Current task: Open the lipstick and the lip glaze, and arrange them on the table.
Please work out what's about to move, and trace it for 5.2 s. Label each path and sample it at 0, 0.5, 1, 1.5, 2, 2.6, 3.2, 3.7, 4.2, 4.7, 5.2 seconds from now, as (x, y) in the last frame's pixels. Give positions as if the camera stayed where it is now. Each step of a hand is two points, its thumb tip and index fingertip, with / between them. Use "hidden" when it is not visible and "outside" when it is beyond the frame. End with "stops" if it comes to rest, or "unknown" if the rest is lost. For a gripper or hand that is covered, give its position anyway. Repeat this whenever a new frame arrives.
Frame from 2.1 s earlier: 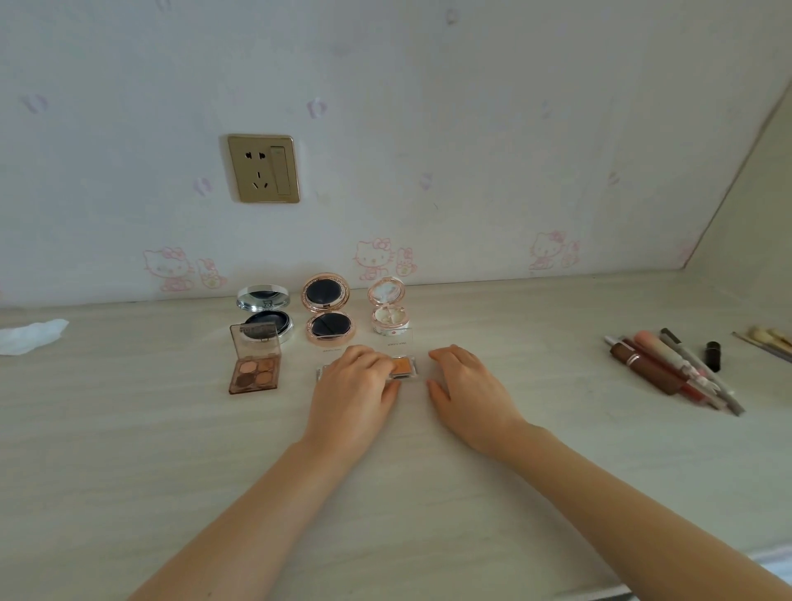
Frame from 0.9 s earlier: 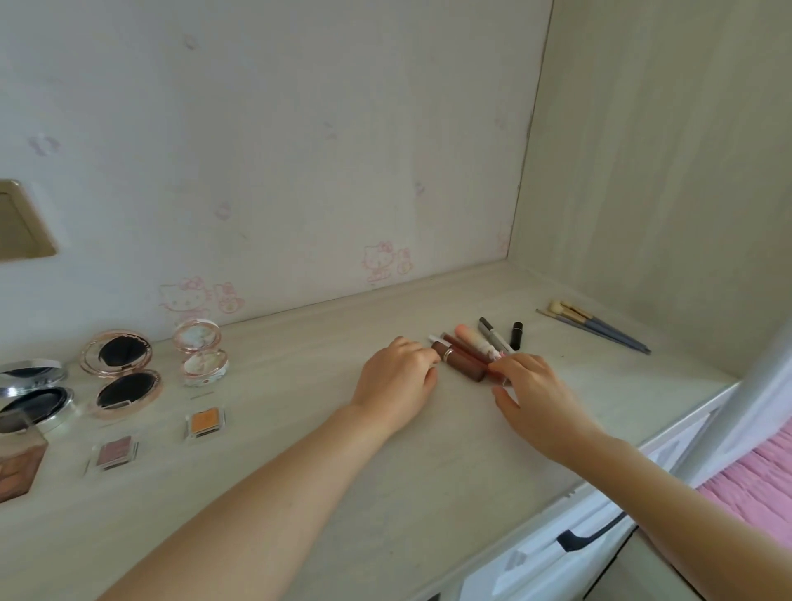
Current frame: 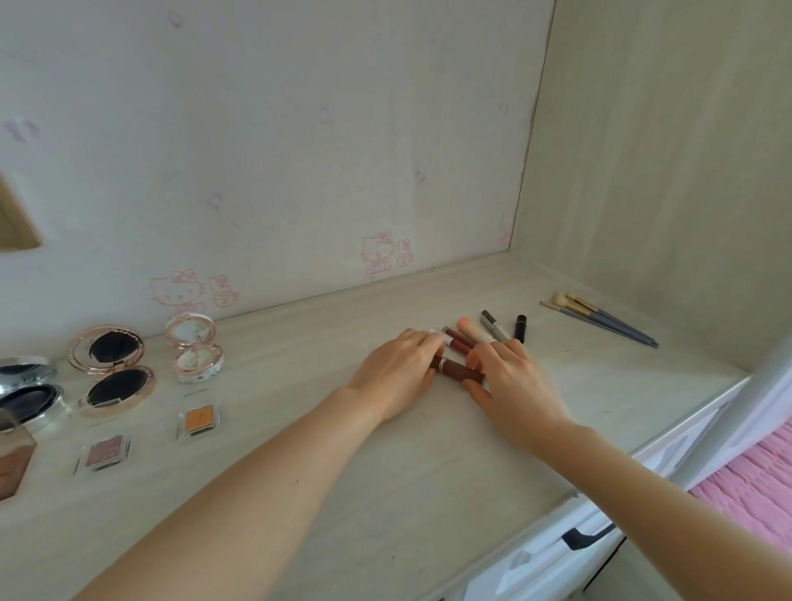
brown lipstick body: (438, 363) (411, 375) (264, 430) (97, 527) hidden hidden (28, 548) (56, 519) (54, 493) (195, 364) (254, 322)
brown lipstick cap: (462, 372) (443, 373) (298, 411) (132, 501) (115, 506) (81, 521) (80, 523) (170, 452) (167, 470) (266, 384) (285, 322)
left hand: (431, 362)/(436, 353) (403, 374)/(414, 367) (256, 439)/(274, 421) (106, 528)/(115, 508) (88, 555)/(89, 529) (90, 528)/(82, 515) (66, 556)/(54, 518) (72, 520)/(41, 515) (36, 493)/(67, 492) (197, 360)/(196, 360) (263, 321)/(252, 312)
right hand: (467, 382)/(471, 365) (447, 379)/(447, 366) (302, 412)/(295, 401) (130, 505)/(119, 487) (135, 503)/(116, 482) (116, 505)/(83, 484) (100, 526)/(82, 493) (195, 428)/(173, 423) (153, 458)/(177, 424) (266, 394)/(258, 366) (285, 329)/(282, 313)

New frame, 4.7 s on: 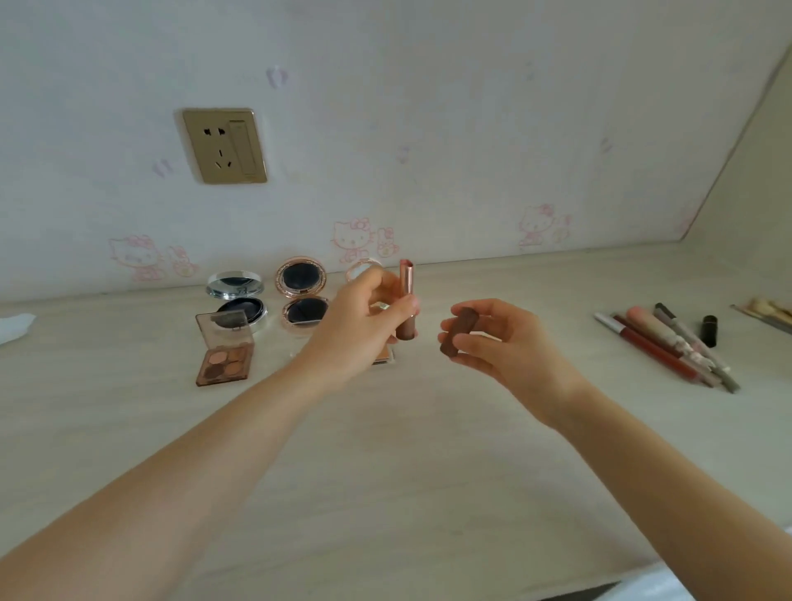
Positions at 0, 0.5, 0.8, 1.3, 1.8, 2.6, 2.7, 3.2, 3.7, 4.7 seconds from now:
brown lipstick body: (406, 301) (428, 274) (420, 281) stops
brown lipstick cap: (459, 332) (456, 279) (444, 286) (436, 285) stops
black lipstick body: (709, 322) (709, 322) (709, 322) (709, 322) (709, 322) (709, 322) (709, 322) (709, 322) (702, 321) (661, 303)
black lipstick cap: (708, 337) (708, 337) (708, 337) (708, 337) (708, 337) (708, 337) (708, 337) (708, 337) (712, 334) (695, 310)
left hand: (412, 297)/(408, 297) (437, 275)/(427, 265) (423, 284)/(416, 277) (422, 288)/(413, 278) (418, 285)/(413, 272) (538, 313)/(545, 299) (572, 319)/(577, 307) (687, 312)/(706, 302) (692, 316)/(703, 312) (669, 308)/(676, 301)
right hand: (457, 341)/(452, 314) (455, 286)/(453, 270) (441, 291)/(439, 276) (433, 298)/(431, 282) (442, 295)/(446, 271) (645, 341)/(631, 325) (683, 348)/(667, 328) (736, 342)/(733, 341) (722, 344)/(718, 346) (707, 318)/(701, 302)

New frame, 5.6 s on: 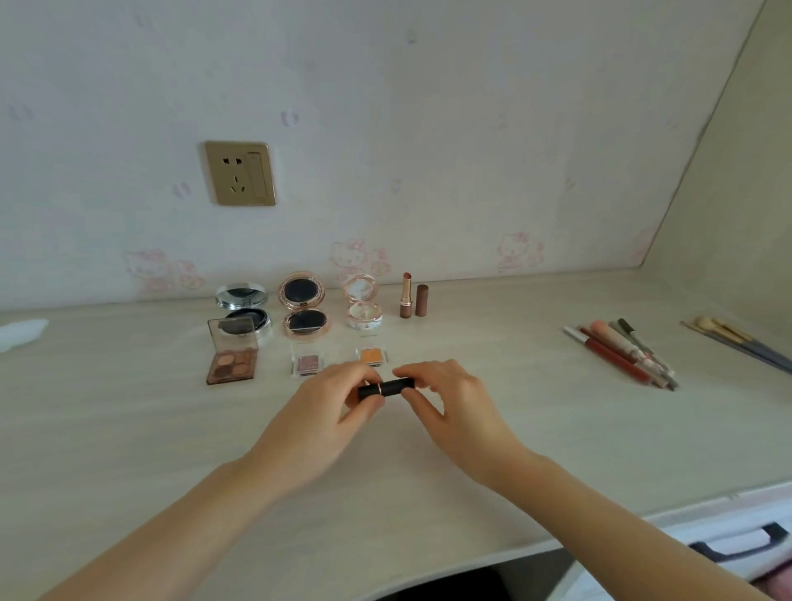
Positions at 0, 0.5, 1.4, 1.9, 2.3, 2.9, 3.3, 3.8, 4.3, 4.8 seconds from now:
black lipstick body: (369, 392) (330, 402) (325, 408) (323, 411) (331, 396) (318, 380) (357, 369) (414, 308) (409, 326) (408, 320)
black lipstick cap: (397, 385) (356, 398) (343, 406) (354, 399) (380, 387) (378, 394) (403, 360) (455, 308) (429, 325) (423, 319)
left hand: (382, 398)/(386, 389) (338, 413)/(343, 395) (352, 408)/(333, 423) (350, 419)/(332, 422) (319, 393)/(328, 411) (309, 382)/(328, 387) (361, 355)/(363, 359) (420, 301)/(417, 304) (411, 325)/(414, 316) (410, 324)/(410, 314)
right hand: (405, 389)/(394, 370) (372, 395)/(366, 388) (375, 398)/(359, 387) (383, 397)/(364, 374) (388, 393)/(387, 378) (378, 402)/(374, 381) (401, 370)/(404, 353) (454, 309)/(454, 301) (426, 328)/(429, 319) (425, 321)/(425, 315)

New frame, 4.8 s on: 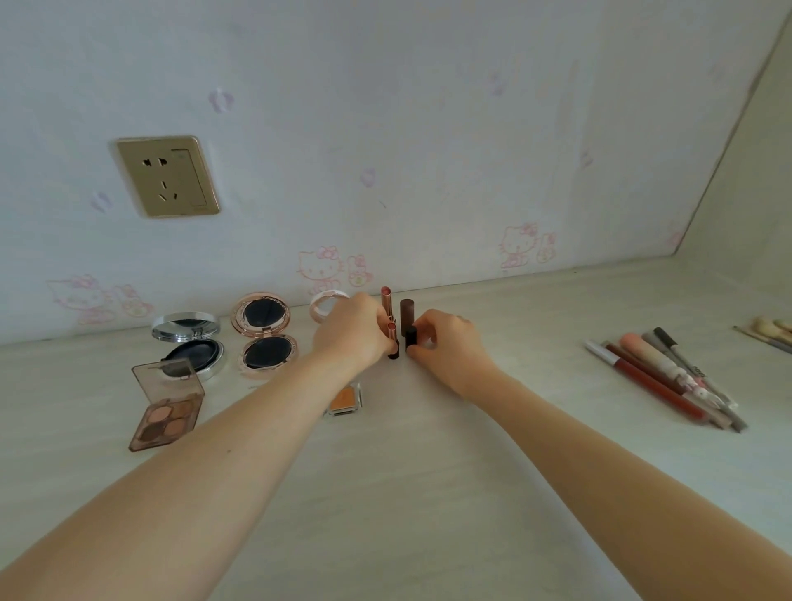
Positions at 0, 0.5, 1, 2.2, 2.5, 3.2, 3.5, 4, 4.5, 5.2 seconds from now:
pink lip glaze tube: hidden hidden hidden (659, 357) (659, 357) (666, 355) (666, 318) (597, 308) (368, 413) (270, 486)
white bunny applicator cap: hidden hidden hidden (705, 389) (705, 389) (713, 354) (716, 338) (658, 315) (403, 368) (299, 424)
left hand: (394, 349)/(394, 336) (388, 337)/(396, 332) (374, 333)/(381, 327) (631, 360)/(645, 366) (641, 329)/(638, 315) (652, 328)/(633, 313) (653, 308)/(632, 301) (580, 294)/(567, 311) (383, 440)/(369, 428) (298, 488)/(286, 490)
right hand: (413, 344)/(414, 335) (416, 337)/(416, 331) (433, 348)/(433, 325) (729, 389)/(709, 381) (690, 361)/(691, 346) (697, 358)/(698, 356) (712, 333)/(713, 331) (648, 300)/(633, 301) (398, 355)/(399, 360) (293, 444)/(301, 426)

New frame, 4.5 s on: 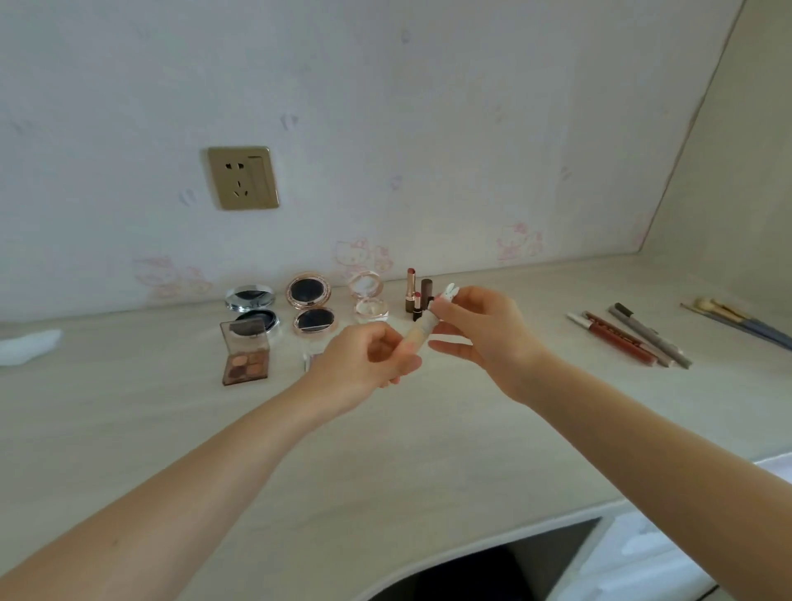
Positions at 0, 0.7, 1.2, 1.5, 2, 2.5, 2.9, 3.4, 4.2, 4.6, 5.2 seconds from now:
pink lip glaze tube: (415, 338) (344, 392) (345, 403) (347, 403) (350, 399) stops
white bunny applicator cap: (443, 301) (369, 344) (360, 357) (363, 360) (360, 355) (361, 352) (365, 355) (367, 352) stops
left hand: (424, 357)/(411, 355) (362, 394)/(352, 399) (364, 403)/(351, 396) (361, 404)/(361, 390) stops
right hand: (433, 302)/(431, 308) (356, 366)/(360, 356) (340, 382)/(352, 375) (346, 380)/(347, 376) (351, 377)/(361, 357) (356, 377)/(364, 343) (358, 380)/(361, 352) (349, 371)/(367, 347) (363, 368)/(368, 345) (363, 364)/(377, 336) (359, 362)/(364, 348)

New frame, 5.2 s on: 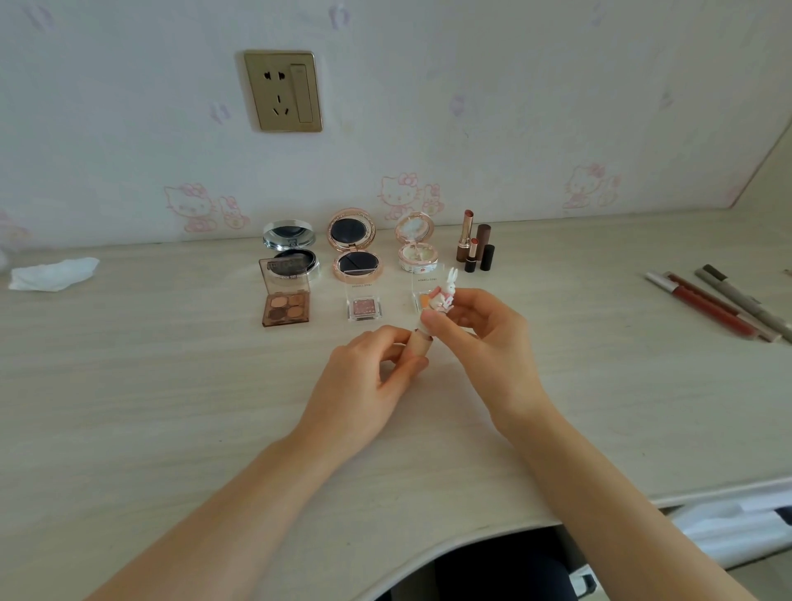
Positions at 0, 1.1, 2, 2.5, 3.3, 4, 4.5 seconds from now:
pink lip glaze tube: (415, 349) (424, 358) (503, 325) (491, 326) (482, 332) (473, 329) (466, 326)
white bunny applicator cap: (443, 296) (469, 287) (520, 258) (483, 277) (465, 288) stops
left hand: (425, 357)/(421, 345) (446, 374)/(428, 336) (517, 350)/(532, 324) (514, 346)/(514, 319) (501, 340)/(504, 314) (515, 339)/(514, 315) (650, 309)/(654, 300)
right hand: (424, 311)/(429, 295) (448, 296)/(462, 289) (507, 259)/(510, 268) (470, 280)/(484, 297) (455, 285)/(471, 292) (539, 294)/(534, 291) (734, 322)/(720, 313)

